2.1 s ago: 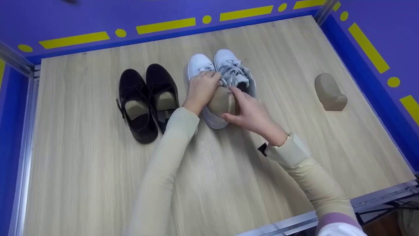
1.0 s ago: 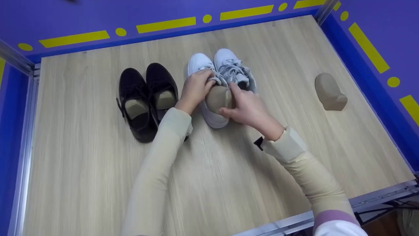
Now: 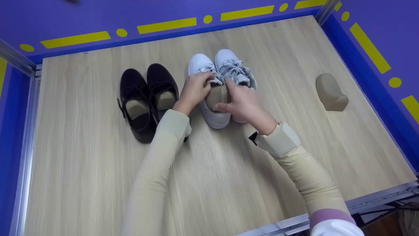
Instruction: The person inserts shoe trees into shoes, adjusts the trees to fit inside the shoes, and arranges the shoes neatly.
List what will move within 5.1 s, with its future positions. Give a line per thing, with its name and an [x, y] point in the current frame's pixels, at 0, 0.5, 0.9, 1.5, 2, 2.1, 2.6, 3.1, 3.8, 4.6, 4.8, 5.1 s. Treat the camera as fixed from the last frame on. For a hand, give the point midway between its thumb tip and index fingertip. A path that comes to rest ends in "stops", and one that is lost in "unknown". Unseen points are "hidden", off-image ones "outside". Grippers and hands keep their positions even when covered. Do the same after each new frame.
right hand: [222, 96] [220, 98] [220, 95] [221, 94] [219, 94] [219, 94] [220, 91] [218, 90] [217, 93] [214, 96] stops

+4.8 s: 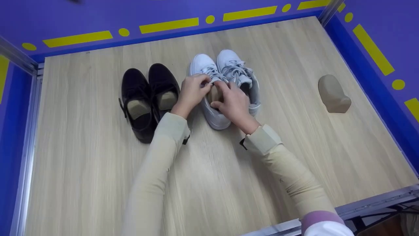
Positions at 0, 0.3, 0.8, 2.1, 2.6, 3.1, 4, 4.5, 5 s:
right hand: [216, 97] [216, 98] [216, 98] [215, 97] [214, 97] [215, 97] [216, 95] [220, 93] [231, 87]

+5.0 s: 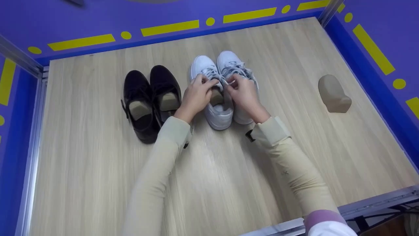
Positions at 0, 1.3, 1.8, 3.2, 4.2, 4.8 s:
left hand: [217, 87] [218, 91] [219, 91] [219, 89] [228, 86] [237, 87]
right hand: [230, 87] [272, 82] [289, 83] [316, 86] [330, 88] [332, 88]

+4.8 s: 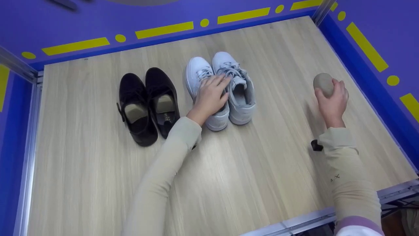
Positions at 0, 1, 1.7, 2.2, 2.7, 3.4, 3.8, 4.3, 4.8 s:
tan shoe tree: [325, 87] [328, 89] [328, 90] [329, 90] [330, 90] [324, 87] [320, 85] [314, 83] [309, 81]
left hand: [232, 87] [239, 89] stops
right hand: [327, 87] [334, 94] [336, 98] [337, 98] [338, 97] [331, 94] [328, 91] [324, 88] [320, 86]

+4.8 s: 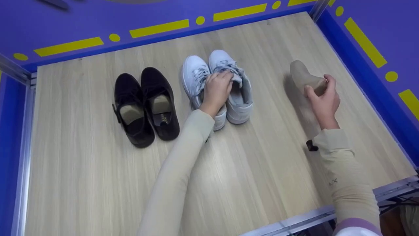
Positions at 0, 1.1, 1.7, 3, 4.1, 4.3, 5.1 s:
tan shoe tree: [306, 79] [291, 76] [282, 77] [265, 88] [251, 94] [248, 94] [241, 93]
right hand: [318, 83] [303, 79] [297, 79] [280, 89] [262, 93] [259, 93] [251, 92]

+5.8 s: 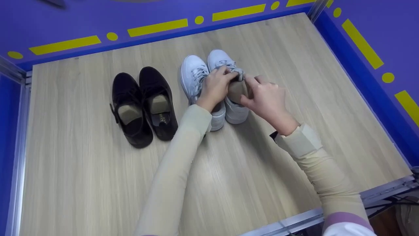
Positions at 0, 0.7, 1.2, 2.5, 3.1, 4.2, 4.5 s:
right hand: [246, 89] [246, 93] [245, 94] [241, 86] [240, 85] stops

